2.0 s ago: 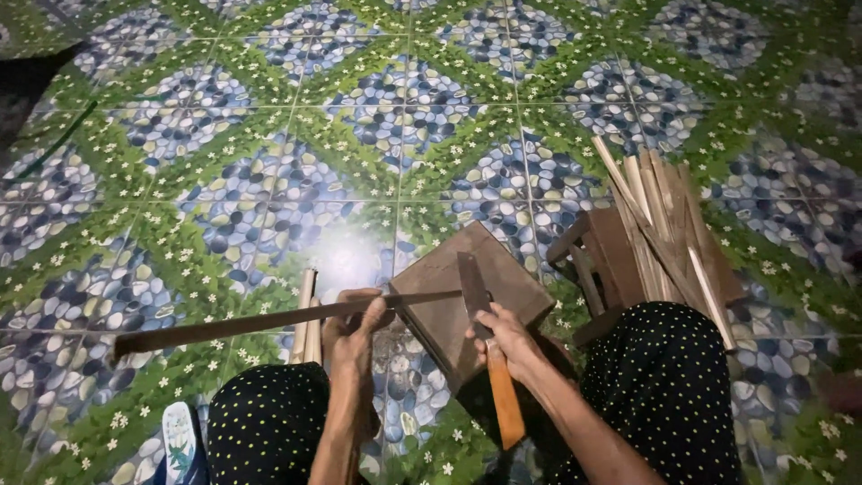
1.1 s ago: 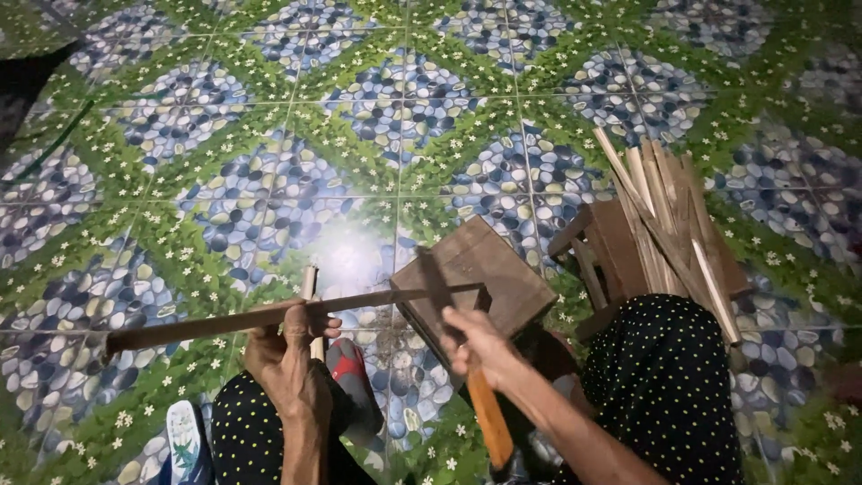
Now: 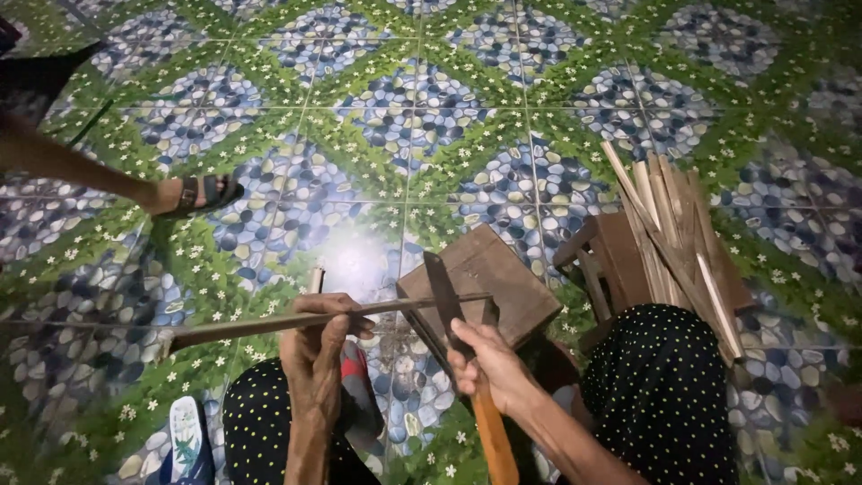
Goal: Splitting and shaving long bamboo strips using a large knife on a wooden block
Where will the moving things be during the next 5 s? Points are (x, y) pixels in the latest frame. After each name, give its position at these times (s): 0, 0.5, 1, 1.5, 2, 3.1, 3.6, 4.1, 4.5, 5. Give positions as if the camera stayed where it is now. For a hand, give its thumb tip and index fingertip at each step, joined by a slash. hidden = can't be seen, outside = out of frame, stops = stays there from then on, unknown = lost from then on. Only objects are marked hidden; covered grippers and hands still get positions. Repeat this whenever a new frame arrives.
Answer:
large knife with orange handle: (465, 356) (456, 360) (479, 361) (478, 358) (459, 358) (452, 361) (498, 346) (458, 358) (460, 360) (493, 347)
right hand: (449, 330)/(450, 338) (444, 333)/(443, 348) (464, 326)/(465, 337) (465, 325)/(465, 337) (449, 328)/(444, 342) (437, 333)/(432, 345) (482, 315)/(486, 323) (446, 326)/(449, 338) (445, 329)/(441, 342) (477, 315)/(481, 324)

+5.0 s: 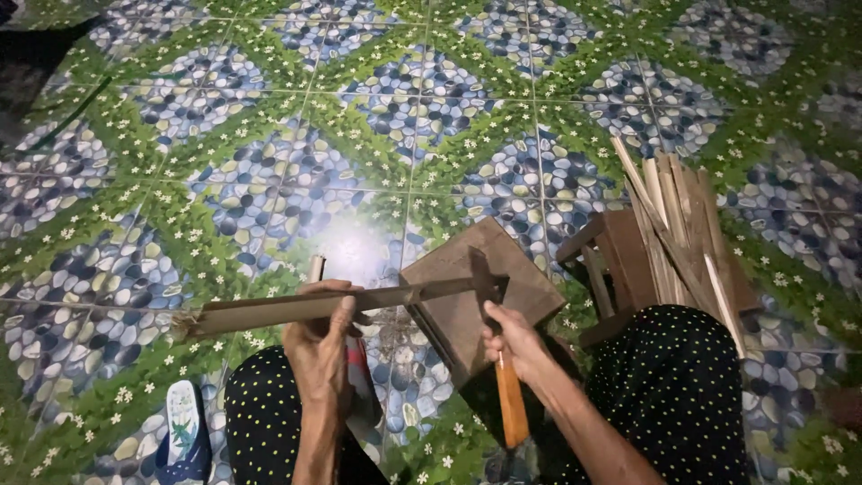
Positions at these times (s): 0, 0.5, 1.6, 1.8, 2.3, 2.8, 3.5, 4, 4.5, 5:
large knife with orange handle: (497, 339) (506, 337) (451, 354) (493, 336) (470, 351) (505, 337) (487, 335) (464, 346) (498, 336) (484, 349)
long split bamboo strip: (346, 302) (339, 301) (343, 302) (342, 301) (351, 300) (369, 290) (368, 289) (367, 291) (357, 294) (359, 296)
left hand: (348, 297)/(343, 290) (332, 292)/(321, 297) (327, 291)/(315, 300) (331, 288)/(322, 297) (337, 291)/(328, 298) (367, 295)/(357, 281) (366, 292)/(362, 287) (365, 293)/(361, 289) (354, 298)/(348, 292) (359, 298)/(356, 294)
right hand: (482, 308)/(485, 317) (496, 305)/(496, 318) (440, 321)/(439, 334) (482, 308)/(478, 317) (451, 318)/(451, 332) (495, 304)/(498, 311) (470, 305)/(464, 317) (456, 313)/(445, 319) (483, 303)/(486, 313) (467, 317)/(458, 321)

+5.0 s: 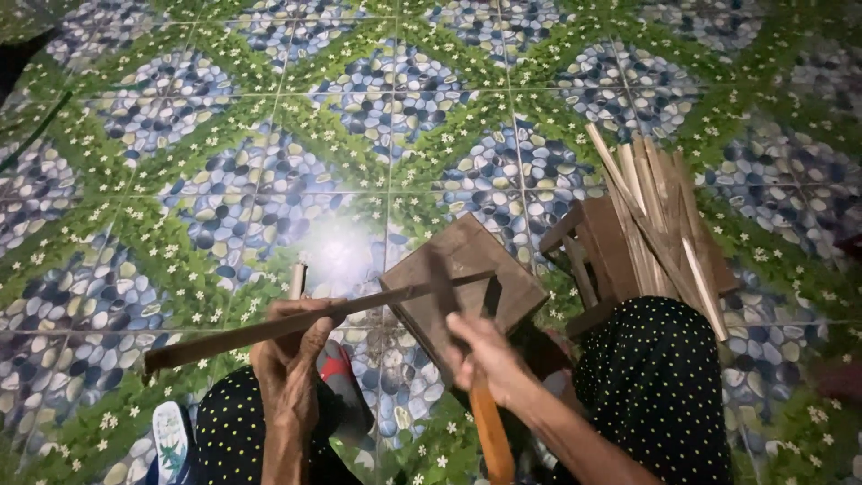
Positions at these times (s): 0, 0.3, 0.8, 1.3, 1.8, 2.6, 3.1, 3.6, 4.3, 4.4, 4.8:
large knife with orange handle: (465, 353) (462, 347) (468, 299) (463, 301) (513, 287) (485, 327) (492, 338) (482, 335) (464, 350) (472, 343) (454, 356)
long split bamboo strip: (326, 314) (328, 311) (328, 327) (342, 335) (519, 222) (406, 310) (332, 314) (324, 322) (330, 322) stops
left hand: (325, 316)/(324, 311) (326, 315)/(323, 308) (350, 326)/(351, 319) (366, 336)/(369, 320) (366, 317)/(372, 306) (409, 327)/(410, 310) (331, 318)/(332, 300) (344, 319)/(340, 309) (351, 321)/(347, 313) (353, 321)/(349, 314) (357, 319)/(357, 315)
right hand: (446, 322)/(437, 326) (443, 318)/(439, 332) (442, 307)/(446, 298) (435, 308)/(446, 301) (506, 246)/(513, 269) (476, 277)/(480, 295) (488, 308)/(484, 311) (467, 301)/(473, 309) (447, 314)/(443, 324) (451, 310)/(446, 323) (438, 321)/(431, 333)

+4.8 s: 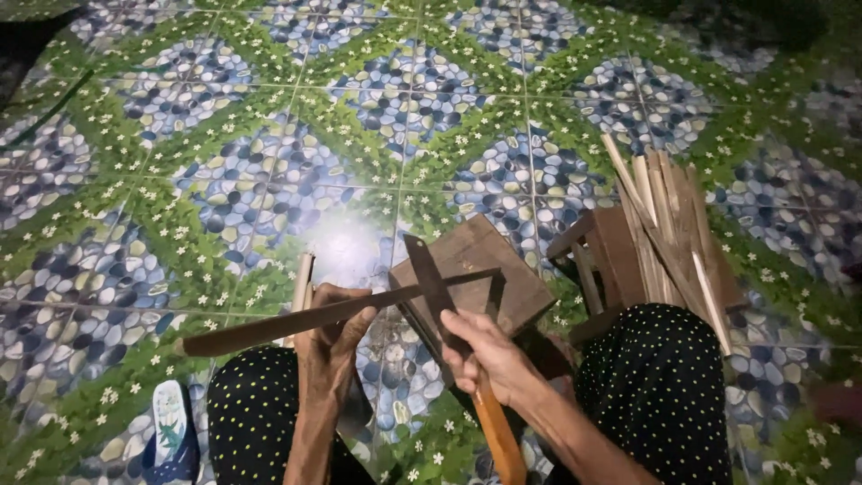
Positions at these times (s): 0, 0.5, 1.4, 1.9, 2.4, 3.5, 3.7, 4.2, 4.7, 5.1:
large knife with orange handle: (461, 350) (473, 355) (451, 340) (444, 336) (511, 334) (485, 311) (485, 314) (474, 314) stops
long split bamboo strip: (347, 310) (345, 310) (330, 308) (338, 310) (337, 309) (352, 294) (345, 283) (412, 253) (397, 236) (407, 224)
left hand: (371, 306)/(369, 302) (367, 305)/(365, 302) (348, 305)/(344, 304) (357, 302)/(355, 302) (354, 298)/(351, 302) (364, 296)/(355, 284) (354, 292)/(352, 280) (359, 289)/(358, 269) (395, 299)/(396, 276) (389, 297)/(397, 276)
right hand: (446, 315)/(438, 327) (454, 321)/(450, 336) (447, 332)/(439, 310) (449, 329)/(449, 314) (511, 327)/(503, 333) (466, 321)/(460, 289) (465, 320)/(468, 305) (445, 312)/(449, 321) (445, 320)/(466, 334) (443, 317)/(441, 335)

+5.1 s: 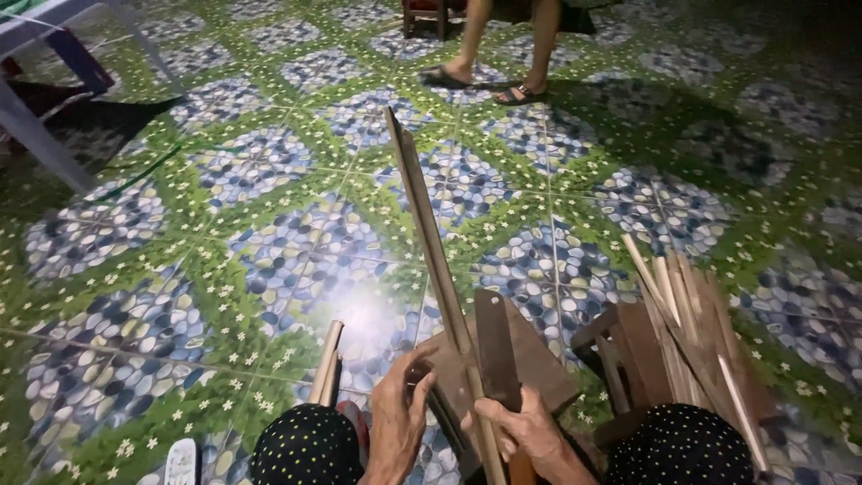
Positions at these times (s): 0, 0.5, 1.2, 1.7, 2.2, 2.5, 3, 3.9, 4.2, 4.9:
large knife with orange handle: (505, 397) (500, 398) (509, 400) (523, 417) (509, 430) (510, 427) (484, 432) (492, 429) (493, 430) (468, 441)
long split bamboo strip: (448, 303) (471, 376) (394, 402) (350, 376) (339, 373) (336, 373) (342, 377) stops
left hand: (431, 369)/(438, 350) (459, 395)/(482, 360) (444, 382)/(447, 388) (411, 369)/(404, 367) (376, 371)/(367, 362) (378, 370)/(371, 365) (386, 373)/(382, 366) (398, 377)/(393, 372) stops
right hand: (476, 396)/(471, 414) (476, 400)/(484, 394) (491, 389)/(470, 389) (509, 390)/(510, 391) (502, 393)/(503, 405) (495, 390)/(501, 404) (478, 394)/(476, 406) (479, 393)/(480, 406) (480, 392)/(477, 400) (458, 404)/(457, 426)

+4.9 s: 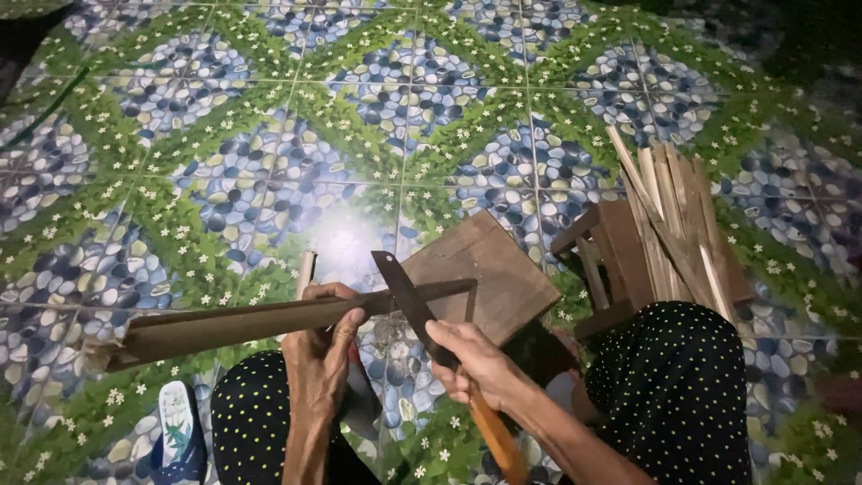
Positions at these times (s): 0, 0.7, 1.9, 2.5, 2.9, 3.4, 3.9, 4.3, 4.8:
large knife with orange handle: (444, 358) (466, 347) (462, 354) (449, 357) (494, 339) (445, 362) (441, 359) (456, 346) (467, 326)
long split bamboo strip: (296, 318) (304, 315) (313, 322) (307, 318) (309, 319) (306, 317) (309, 317) (313, 313) (330, 307)
right hand: (431, 324)/(432, 346) (447, 314)/(446, 327) (448, 319)/(452, 330) (439, 325)/(436, 328) (479, 308)/(480, 319) (425, 335)/(426, 347) (425, 332)/(429, 343) (440, 319)/(440, 329) (452, 314)/(451, 322)

